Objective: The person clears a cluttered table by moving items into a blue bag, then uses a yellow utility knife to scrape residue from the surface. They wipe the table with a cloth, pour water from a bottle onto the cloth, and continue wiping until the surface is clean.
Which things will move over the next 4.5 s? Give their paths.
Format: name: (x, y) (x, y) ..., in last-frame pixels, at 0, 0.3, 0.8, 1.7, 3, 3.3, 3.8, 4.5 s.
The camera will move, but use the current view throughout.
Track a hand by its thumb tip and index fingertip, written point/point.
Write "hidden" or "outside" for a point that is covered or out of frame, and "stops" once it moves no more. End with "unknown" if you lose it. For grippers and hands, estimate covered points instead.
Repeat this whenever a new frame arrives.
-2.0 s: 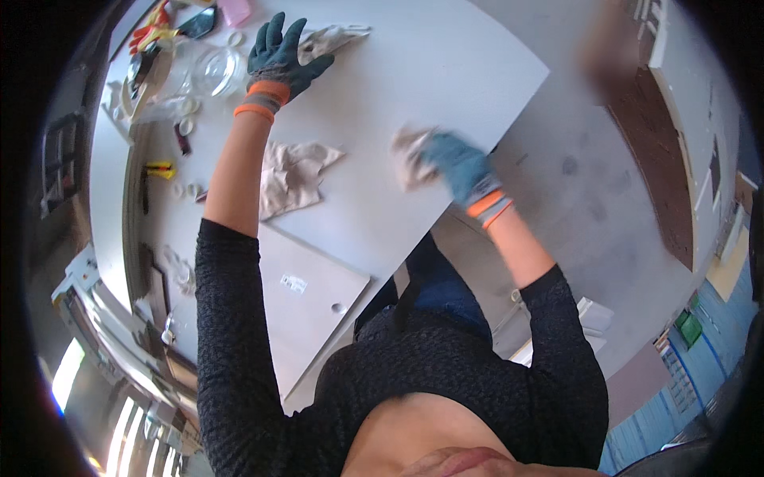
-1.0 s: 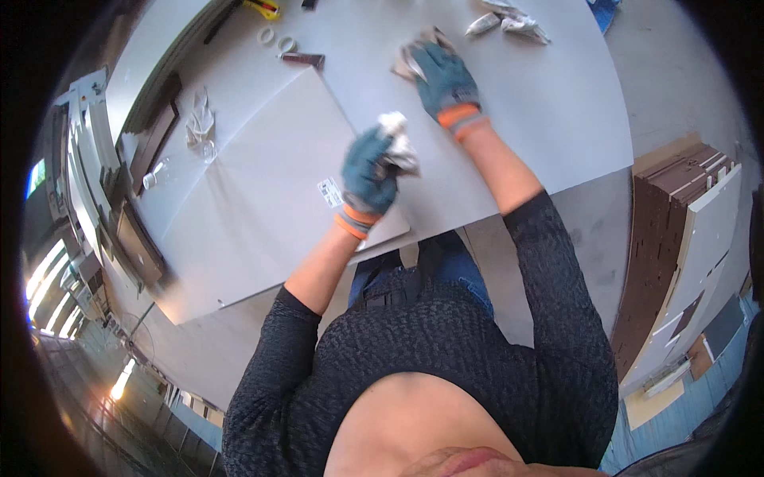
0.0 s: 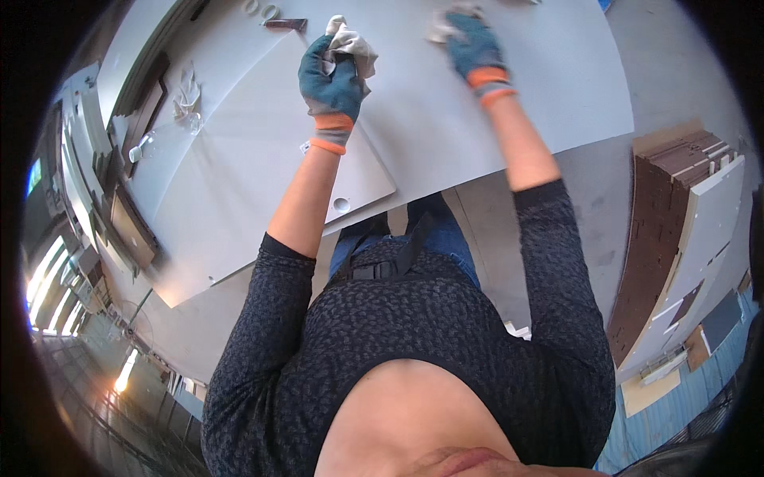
crumpled beige cloth: (454, 24) (363, 102) (570, 99) (417, 164) (241, 256) (217, 251) (204, 320) (145, 265)
folded off-white cloth: (350, 50) (325, 67) (373, 52) (391, 45) stops
left hand: (350, 49)/(344, 30) (321, 70)/(309, 58) (351, 32)/(361, 24) (461, 159)/(453, 143) (250, 207)/(239, 195) (206, 279)/(207, 278) (212, 287)/(219, 279) (225, 282)/(223, 280)
right hand: (448, 34)/(444, 15) (368, 134)/(354, 114) (591, 103)/(590, 84) (483, 140)/(481, 108) (286, 227)/(273, 215) (271, 173)/(267, 155) (226, 298)/(218, 291) (167, 221)/(159, 212)

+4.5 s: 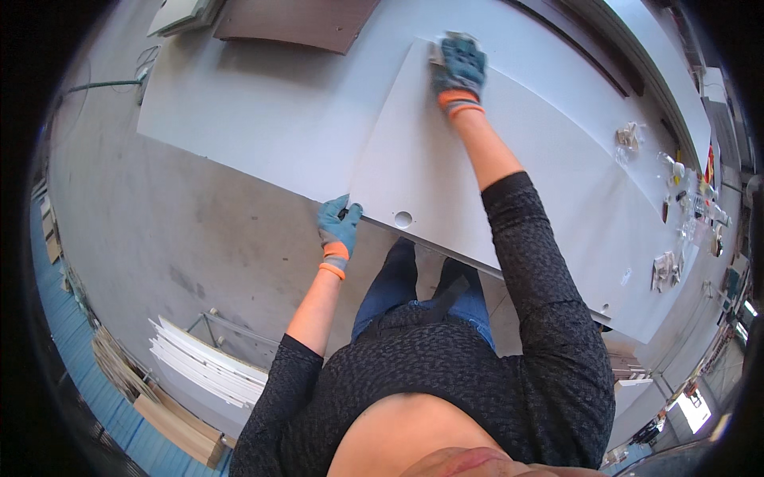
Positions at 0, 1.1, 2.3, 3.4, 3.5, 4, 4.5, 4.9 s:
crumpled beige cloth: (446, 48) (572, 161) (675, 255) stops
folded off-white cloth: (663, 272) (663, 272) hidden (669, 265) (672, 269) (671, 279) (663, 272) (637, 280)
left hand: (358, 205)/(351, 197) (458, 170)/(450, 146) (546, 161)/(543, 135) (541, 155)/(540, 130) (542, 154)/(541, 130) (543, 154)/(536, 129) (552, 158)/(542, 130) (614, 178)/(604, 124)
right hand: (436, 59)/(446, 42) (529, 159)/(535, 140) (655, 216)/(669, 213) (654, 268)/(658, 264) (659, 272)/(660, 271) (664, 279)/(666, 270) (653, 270)/(652, 263) (625, 279)/(626, 274)

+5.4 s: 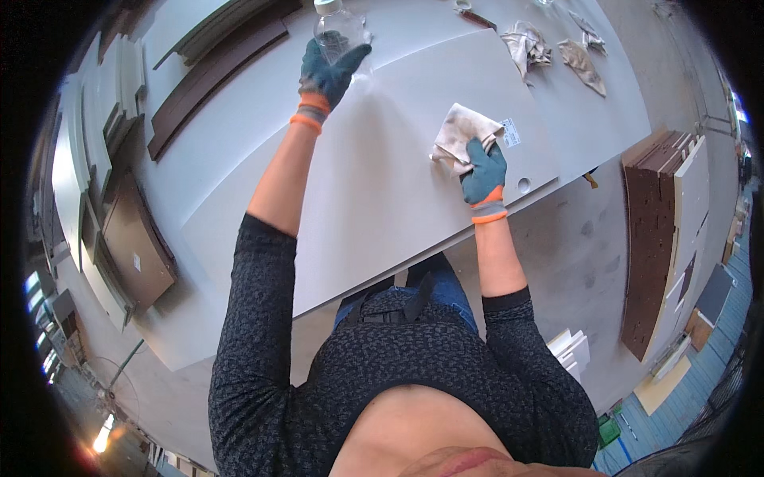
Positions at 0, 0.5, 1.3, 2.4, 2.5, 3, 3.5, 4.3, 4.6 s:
folded off-white cloth: (463, 136) (495, 81) (474, 126) (488, 94) (491, 62) (405, 69) (486, 38) (496, 55) (491, 37)
clear plastic bottle with white cap: (340, 36) (407, 179) (455, 186) (328, 115) (273, 92) (246, 103) (260, 98) stops
left hand: (368, 52)/(347, 38) (408, 175)/(410, 168) (449, 160)/(461, 184) (335, 127)/(328, 119) (300, 109)/(280, 103) (259, 103)/(234, 109) (368, 129)/(321, 116) (377, 140)/(341, 119) (379, 138)/(343, 117)
right hand: (472, 140)/(472, 123) (508, 75)/(498, 64) (495, 130)/(475, 114) (503, 94)/(489, 81) (487, 69)/(479, 58) (390, 74)/(380, 58) (476, 41)/(470, 27) (498, 67)/(491, 46) (492, 49)/(483, 30)

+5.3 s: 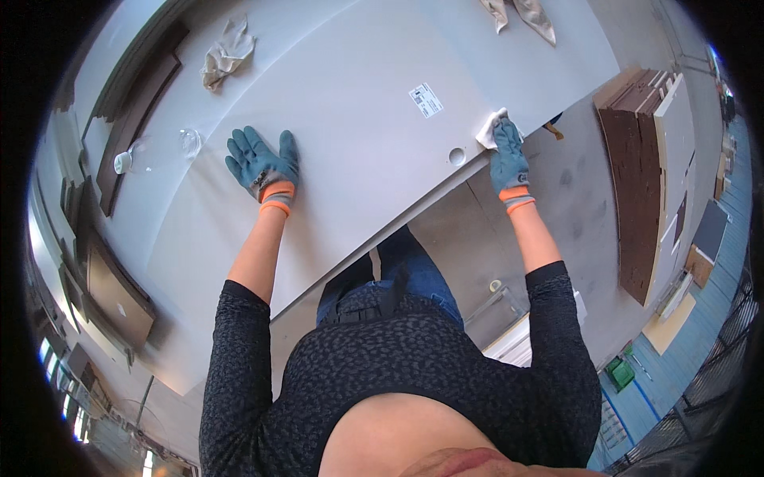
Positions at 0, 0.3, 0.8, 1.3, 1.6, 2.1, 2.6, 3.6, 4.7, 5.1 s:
folded off-white cloth: (493, 128) (471, 149) (445, 136) (314, 61) (370, 23) (362, 26) (223, 167) (162, 266) (226, 325) (244, 316)
left hand: (286, 138)/(244, 130) (282, 140)/(242, 131) (280, 137)/(240, 129) (282, 139)/(245, 129) (282, 142)/(246, 133) (235, 218)/(207, 223) (223, 295)/(206, 311) (224, 290)/(207, 303) (316, 351)/(309, 360) (354, 341)/(352, 347)
right hand: (497, 151)/(496, 124) (471, 167)/(470, 145) (442, 149)/(439, 126) (289, 74)/(292, 46) (334, 35)/(343, 15) (341, 32)/(330, 17) (220, 180)/(203, 164) (172, 279)/(159, 278) (237, 334)/(225, 339) (264, 326)/(254, 336)

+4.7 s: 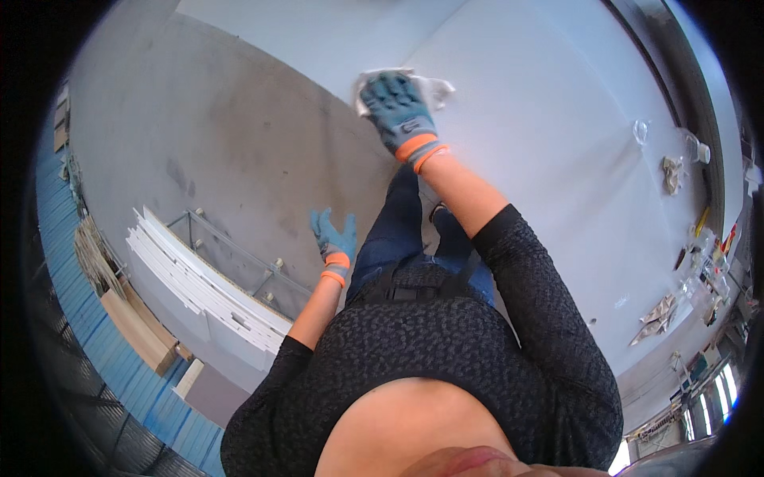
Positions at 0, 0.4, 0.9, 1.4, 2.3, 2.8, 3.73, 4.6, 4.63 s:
folded off-white cloth: (401, 91) (434, 130) (402, 115) (408, 99) (460, 155) (544, 258) (536, 252) (600, 326) (596, 324)
left hand: (352, 215)/(327, 204) (355, 245)/(337, 240) (349, 217)/(337, 213) (340, 232)/(332, 231) (347, 217)/(338, 216) (365, 136)/(343, 119) (523, 176)/(539, 135) (523, 169)/(540, 135) (522, 169)/(539, 135)
right hand: (383, 107)/(368, 85) (417, 159)/(395, 141) (390, 135)/(369, 119) (401, 110)/(385, 88) (450, 178)/(430, 160) (526, 257)/(530, 239) (527, 255)/(553, 245) (586, 326)/(600, 326) (582, 322)/(596, 322)

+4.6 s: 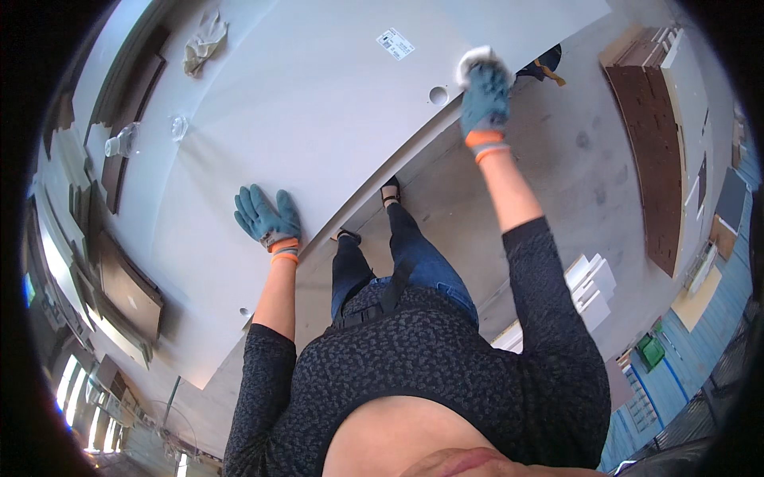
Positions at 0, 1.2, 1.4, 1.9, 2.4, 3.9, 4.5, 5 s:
folded off-white cloth: (480, 64) (473, 53) (455, 71) (331, 166) (410, 61) (194, 232) outside (196, 286)
left hand: (283, 191)/(255, 184) (281, 194)/(253, 186) (281, 196)/(253, 188) (280, 196)/(257, 186) (286, 189)/(261, 180) (240, 321)/(233, 325) (238, 319)/(233, 324) (240, 311)/(234, 312)
right hand: (474, 84)/(476, 65) (452, 68)/(466, 44) (436, 87)/(450, 59) (317, 190)/(306, 168) (403, 80)/(418, 48) (192, 245)/(182, 229) (331, 6)/outside (200, 305)/(182, 291)

